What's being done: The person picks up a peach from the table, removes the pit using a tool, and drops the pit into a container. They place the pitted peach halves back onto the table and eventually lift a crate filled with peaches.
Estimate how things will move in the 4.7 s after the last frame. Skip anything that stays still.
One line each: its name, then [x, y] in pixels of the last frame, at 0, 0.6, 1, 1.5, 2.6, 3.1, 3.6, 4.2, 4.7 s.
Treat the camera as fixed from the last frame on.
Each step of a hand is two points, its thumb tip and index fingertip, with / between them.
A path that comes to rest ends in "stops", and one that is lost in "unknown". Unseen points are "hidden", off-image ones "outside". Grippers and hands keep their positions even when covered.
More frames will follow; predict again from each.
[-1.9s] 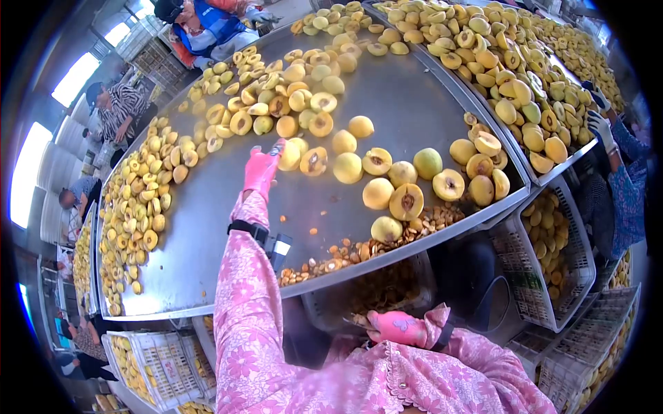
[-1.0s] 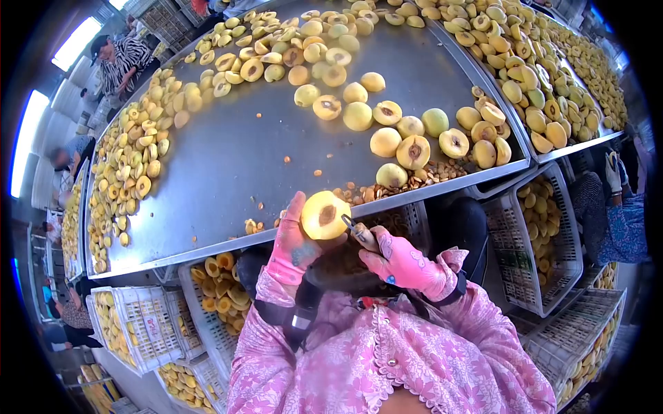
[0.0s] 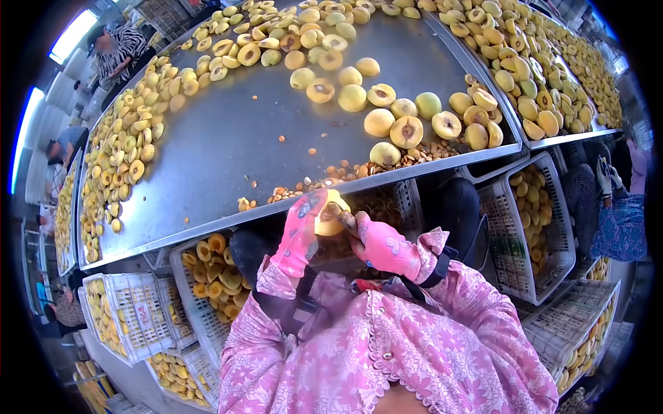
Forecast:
pitting tool with wooden handle: [347, 219] [344, 220] [342, 223] [341, 227] [357, 246] [350, 259] [381, 233] [375, 221] [370, 231]
yellow peach half: [329, 213] [328, 213] [328, 215] [326, 223] [318, 222] hidden hidden hidden hidden
yellow peach half: [379, 122] [379, 122] [379, 122] [379, 122] [379, 122] [379, 122] [359, 123] [346, 212] [350, 222]
left hand: [320, 194]/[329, 191] [323, 195]/[327, 192] [317, 198]/[324, 195] [321, 208]/[323, 200] [301, 210]/[309, 200] [289, 158]/[278, 136] [359, 115]/[370, 110] [327, 191]/[352, 187] [337, 203]/[350, 198]
right hand: [354, 241]/[358, 228] [348, 239]/[354, 230] [351, 245]/[357, 238] [351, 246]/[357, 237] [359, 272]/[362, 270] [363, 276]/[366, 279] [387, 252]/[388, 245] [374, 241]/[380, 230] [372, 251]/[377, 241]

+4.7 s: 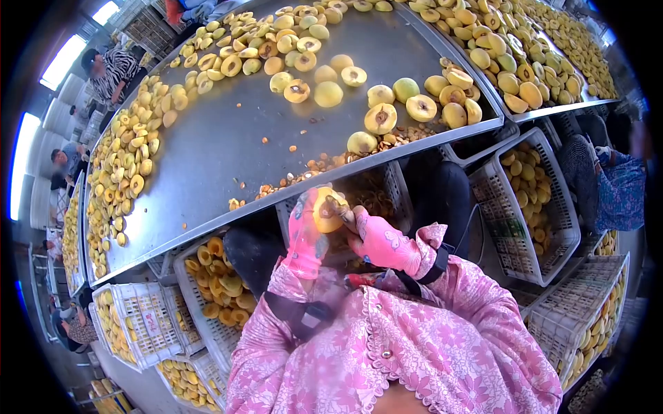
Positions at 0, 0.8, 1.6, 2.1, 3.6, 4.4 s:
pitting tool with wooden handle: [346, 215] [349, 231] [352, 236] [387, 210] [367, 207] [360, 207]
yellow peach half: [380, 118] [380, 118] [380, 118] [373, 122] [353, 198] [345, 196]
left hand: [310, 191]/[325, 186] [331, 198]/[341, 198] [306, 147]/[302, 126] [380, 125]/[370, 101] [337, 185]/[342, 171] [341, 184]/[338, 174]
right hand: [350, 235]/[354, 225] [356, 252]/[359, 253] [365, 255]/[368, 253] [392, 234]/[396, 228] [363, 229]/[370, 214] [359, 212]/[355, 222]

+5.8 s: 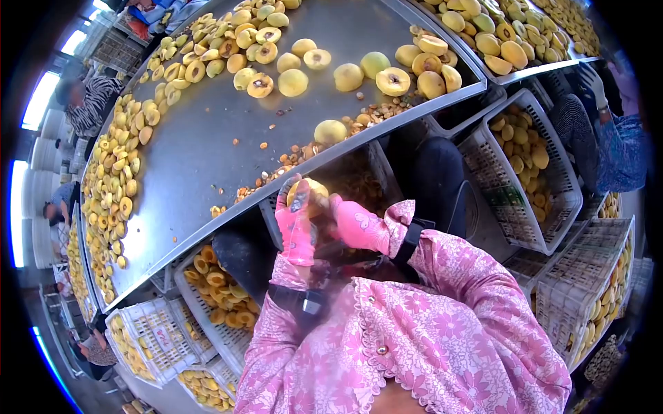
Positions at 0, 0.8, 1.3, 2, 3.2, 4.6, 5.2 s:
pitting tool with wooden handle: [325, 205] [320, 216] [323, 219] [314, 217] [329, 234] [329, 207] [337, 227]
yellow peach half: [330, 132] [330, 132] [330, 132] [330, 132] [336, 128] [311, 204] [321, 219]
left hand: [303, 184]/[299, 178] [301, 187]/[302, 184] [302, 185]/[302, 183] [292, 189]/[302, 178] [342, 128]/[328, 116] [285, 184]/[304, 177] [321, 195]/[331, 200]
right hand: [329, 198]/[327, 222] [322, 232]/[325, 225] [318, 230]/[320, 223] [316, 238]/[327, 241] [341, 243]/[343, 247] [333, 234]/[335, 222] [347, 246]/[346, 238]

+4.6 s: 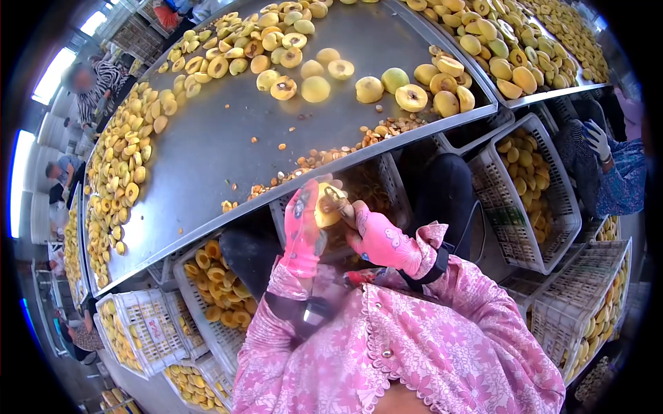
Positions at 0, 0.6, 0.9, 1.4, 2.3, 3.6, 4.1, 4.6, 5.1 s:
pitting tool with wooden handle: [346, 209] [351, 230] [349, 229] [366, 210] [370, 204] [392, 176] [389, 167] [373, 189] [366, 192]
yellow peach half: [328, 205] [336, 221] [337, 218] [301, 211] hidden hidden hidden hidden hidden
yellow peach half: [369, 89] [369, 89] [369, 89] [369, 89] [369, 89] [370, 87] [356, 160] [346, 198] [343, 203]
pile of peach pit fragments: [334, 154] [334, 154] [334, 154] [334, 154] [334, 153] [410, 112] stops
left hand: [308, 181]/[326, 178] [339, 197]/[347, 204] [332, 194]/[343, 196] [287, 195]/[298, 188] [269, 173]/[244, 172] [375, 87]/[373, 76] [348, 165]/[360, 133] [324, 171]/[346, 176] [350, 202]/[342, 188]
right hand: [347, 235]/[350, 224] [360, 248]/[358, 240] [354, 252]/[360, 256] [360, 230]/[367, 230] [364, 225]/[368, 227] [385, 190]/[388, 198] [378, 184]/[375, 179] [360, 209]/[359, 197] [355, 208]/[356, 199]

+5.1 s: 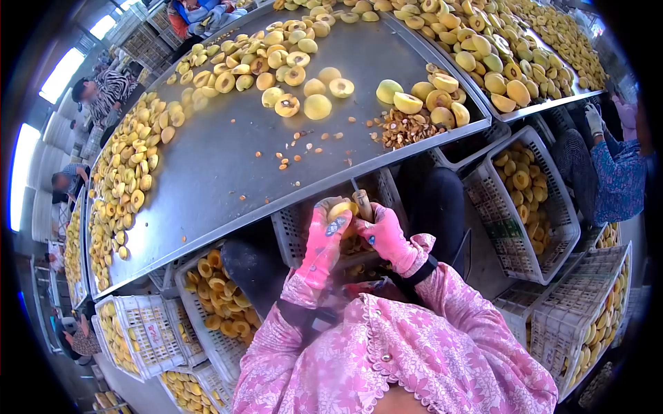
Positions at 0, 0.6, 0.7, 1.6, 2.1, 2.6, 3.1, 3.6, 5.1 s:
pitting tool with wooden handle: [363, 204] [363, 199] [353, 216] [341, 225] [335, 223] [329, 226] [338, 255] [344, 222] [323, 220]
yellow peach half: [341, 214] [324, 216] [317, 215] [326, 218] [325, 213] [327, 211] [253, 226] hidden hidden
yellow peach half: [287, 105] [287, 105] [287, 105] [287, 105] [287, 105] [287, 105] [287, 105] [287, 105] [323, 194]
left hand: [347, 213]/[340, 201] [315, 206]/[320, 197] [305, 204]/[312, 195] [313, 200]/[319, 193] [317, 193]/[320, 189] [318, 194]/[324, 191] [255, 213]/[253, 205] [246, 131]/[242, 124] [314, 184]/[318, 175]
right hand: [352, 219]/[353, 211] [353, 224]/[354, 219] [350, 238]/[354, 227] [342, 246]/[347, 230] [335, 242]/[336, 231] [328, 247]/[332, 250] [352, 271]/[352, 265] [346, 243]/[344, 236] [329, 232]/[328, 223]

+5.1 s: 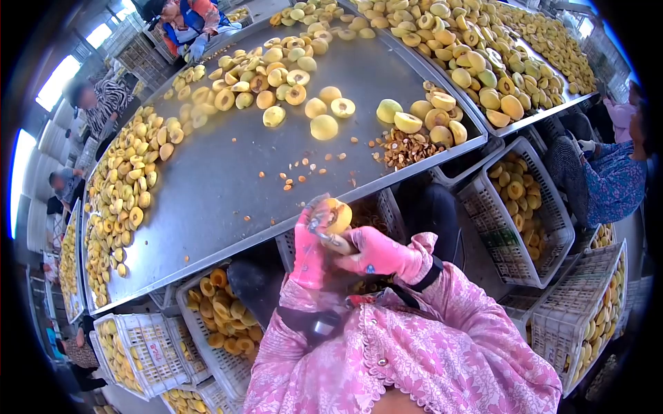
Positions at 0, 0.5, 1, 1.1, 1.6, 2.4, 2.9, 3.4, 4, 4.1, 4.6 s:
pitting tool with wooden handle: [336, 242] [348, 230] [344, 238] [342, 240] [337, 240] [326, 245] [323, 254] [347, 262] [356, 256] [358, 254] [357, 221]
yellow peach half: [333, 216] [327, 225] [329, 231] [328, 233] [327, 237] [320, 237] [326, 236] [254, 253] hidden hidden hidden
yellow peach half: [324, 127] [324, 127] [324, 127] [324, 127] [324, 127] [324, 127] [324, 127] [324, 127] [328, 123] [328, 120] [315, 191]
left hand: [325, 207]/[327, 198] [314, 212]/[320, 199] [318, 216]/[325, 208] [318, 218]/[325, 211] [317, 219]/[320, 215] [318, 223]/[318, 218] [319, 222]/[324, 216] [253, 239]/[251, 234] [332, 117]/[308, 113] [342, 118]/[317, 114] [294, 175]/[317, 169]
right hand: [342, 254]/[340, 245] [349, 248]/[353, 233] [348, 259]/[351, 246] [350, 259]/[353, 248] [340, 247]/[349, 254] [333, 264]/[335, 262] [329, 271]/[338, 275] [362, 277]/[363, 267] [365, 264]/[369, 267] [367, 265]/[368, 265] [356, 239]/[359, 228]

